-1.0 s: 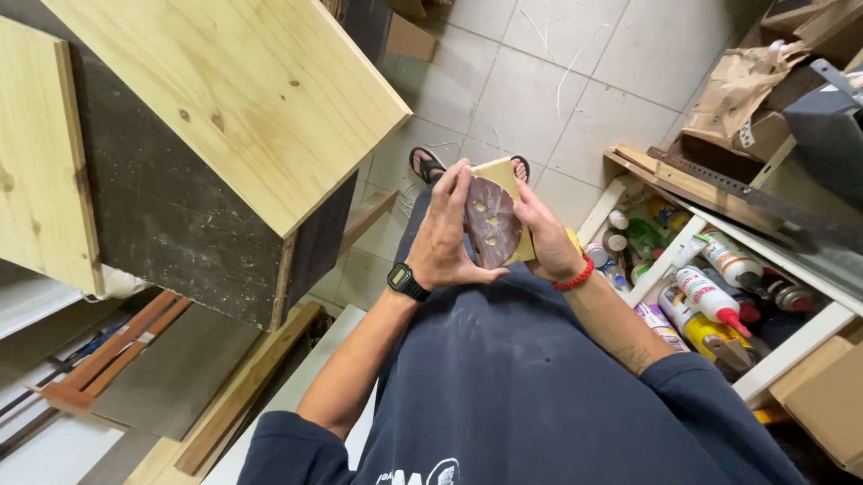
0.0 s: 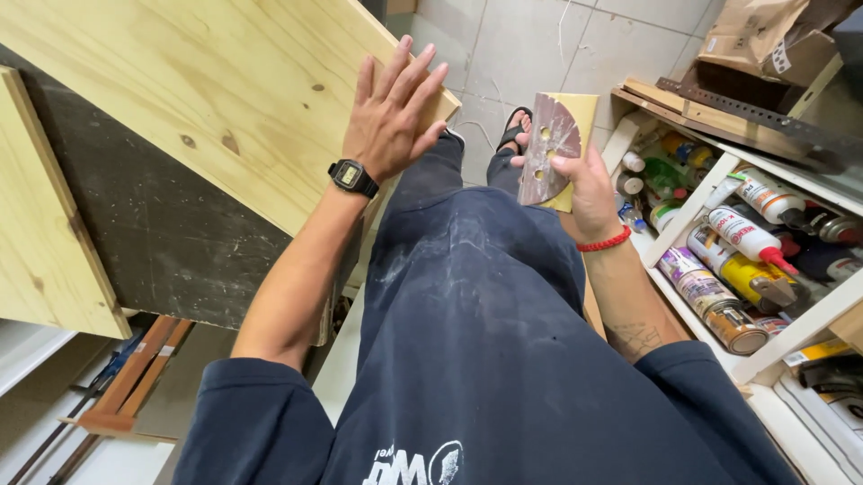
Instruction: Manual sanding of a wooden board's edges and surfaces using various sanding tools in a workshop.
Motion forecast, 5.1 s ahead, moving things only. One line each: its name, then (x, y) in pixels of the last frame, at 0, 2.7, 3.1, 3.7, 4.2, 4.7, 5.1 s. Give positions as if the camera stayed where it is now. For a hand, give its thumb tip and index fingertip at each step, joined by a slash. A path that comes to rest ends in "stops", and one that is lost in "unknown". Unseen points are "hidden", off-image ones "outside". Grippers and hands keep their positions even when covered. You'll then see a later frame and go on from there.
wooden sanding block with sandpaper: (557, 151) (480, 124) (464, 129) (443, 157) (452, 152) (435, 161) (437, 156)
right hand: (551, 158)/(540, 121) (471, 134)/(497, 107) (457, 131)/(517, 88) (443, 159)/(501, 133) (452, 154)/(510, 130) (434, 162)/(496, 136) (435, 156)/(497, 131)

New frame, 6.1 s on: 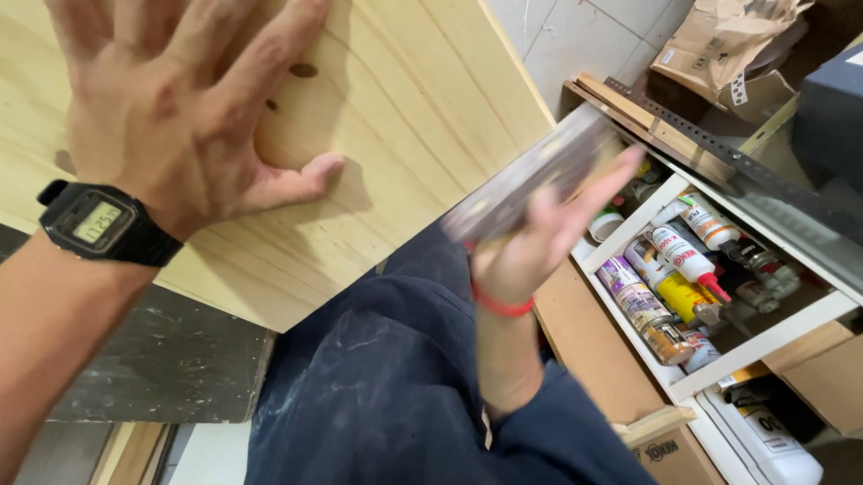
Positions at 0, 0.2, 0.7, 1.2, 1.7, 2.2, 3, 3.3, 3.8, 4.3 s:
wooden sanding block with sandpaper: (533, 178) (485, 213) (527, 184) (558, 165) (753, 102) (641, 73) (450, 232) (401, 271) (714, 122) (639, 50)
left hand: (356, 152)/outside (352, 156)/outside (347, 156)/outside (350, 155)/outside (332, 134)/outside (321, 128)/outside (299, 119)/outside (298, 126)/outside (300, 108)/outside outside
right hand: (530, 194)/(636, 162) (496, 224)/(582, 187) (528, 194)/(633, 168) (564, 178)/(667, 158) (742, 117)/outside (673, 99)/(680, 69) (459, 196)/(445, 196) (373, 253)/(382, 263) (691, 139)/(756, 65) (640, 56)/outside

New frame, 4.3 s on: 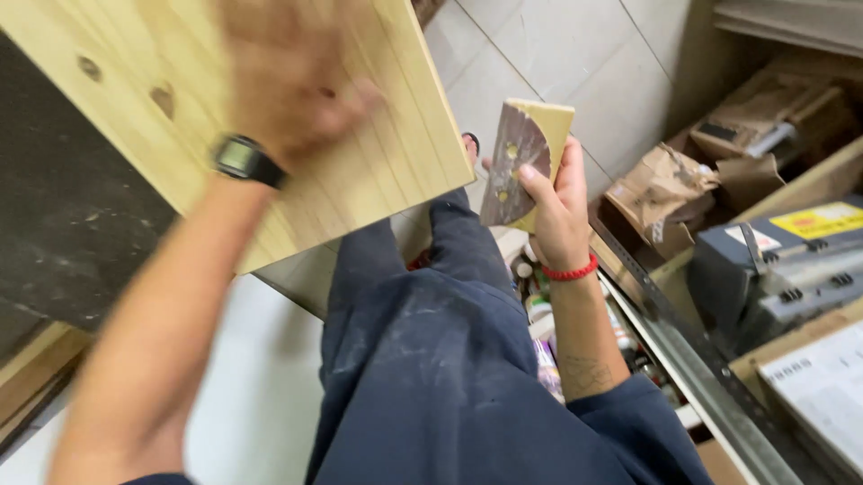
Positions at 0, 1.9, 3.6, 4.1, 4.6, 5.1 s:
wooden sanding block with sandpaper: (526, 164) (458, 186) (457, 182) (451, 187) (415, 79) (397, 26)
left hand: (378, 85)/(340, 7) (315, 134)/(267, 126) unknown
right hand: (523, 167)/(535, 139) (474, 201)/(477, 163) (463, 205)/(469, 166) (456, 200)/(467, 163) (429, 104)/(415, 46) (421, 66)/outside

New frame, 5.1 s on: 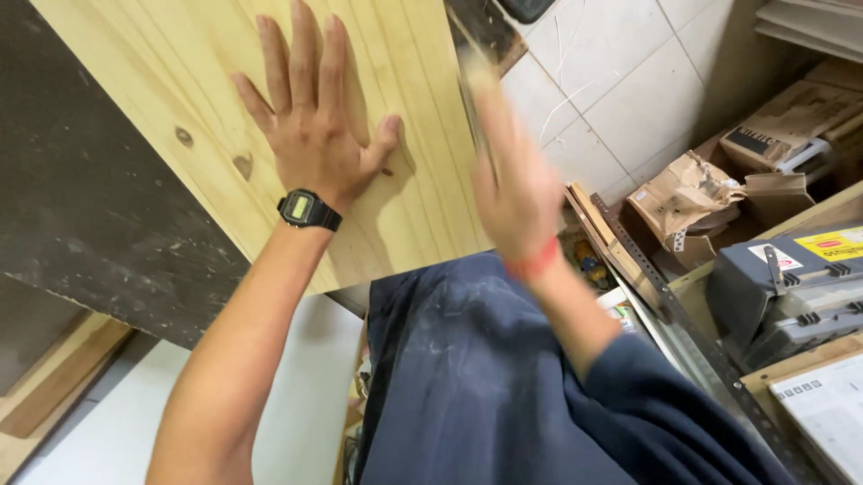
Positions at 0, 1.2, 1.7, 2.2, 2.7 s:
wooden sanding block with sandpaper: (479, 110) (555, 262) (513, 287) (499, 263) (497, 270)
left hand: (402, 112)/(334, 26) (403, 167)/(347, 82) (382, 151)/(335, 79) (379, 142)/(320, 75) (386, 143)/(328, 77)
right hand: (495, 138)/(487, 91) (549, 279)/(584, 248) (510, 305)/(531, 275) (501, 291)/(519, 259) (498, 292)/(514, 265)

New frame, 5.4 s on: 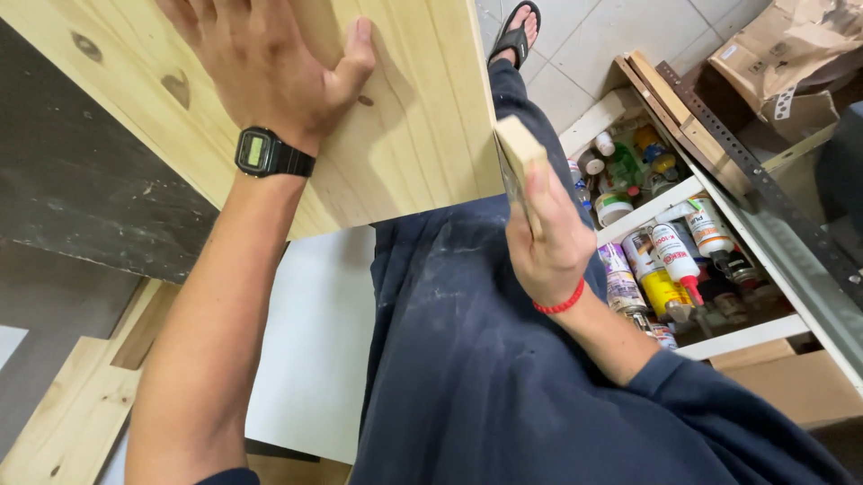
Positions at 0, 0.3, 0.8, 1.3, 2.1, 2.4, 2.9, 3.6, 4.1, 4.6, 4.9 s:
wooden sanding block with sandpaper: (520, 172) (491, 69) (490, 40) (479, 17) (500, 62) outside outside outside outside outside outside
left hand: (361, 17)/outside (360, 15)/outside (360, 15)/outside (367, 17)/outside (369, 18)/outside (363, 20)/outside (364, 22)/outside (360, 36)/outside (358, 95)/outside (364, 101)/outside (372, 101)/outside
right hand: (526, 193)/(529, 168) (506, 114)/(492, 60) (493, 61)/(496, 1) (483, 38)/outside (504, 84)/(511, 25) outside outside unknown

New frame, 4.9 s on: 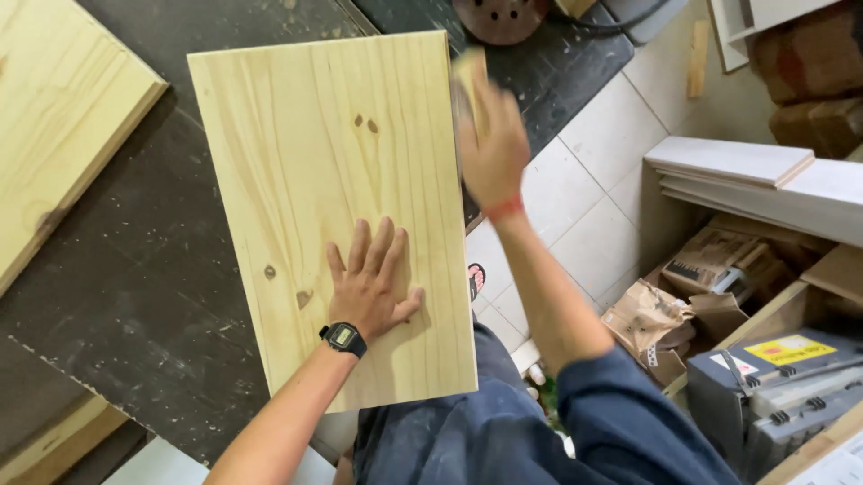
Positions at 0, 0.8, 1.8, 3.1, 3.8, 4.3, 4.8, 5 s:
wooden sanding block with sandpaper: (471, 94) (468, 60) (464, 61) (456, 60) (453, 61) (444, 12) (446, 7) (459, 46)
right hand: (472, 116)/(479, 67) (476, 78)/(478, 31) (472, 73)/(468, 26) (463, 78)/(455, 26) (464, 77)/(452, 25) (450, 44)/outside (457, 38)/outside (471, 69)/(469, 22)

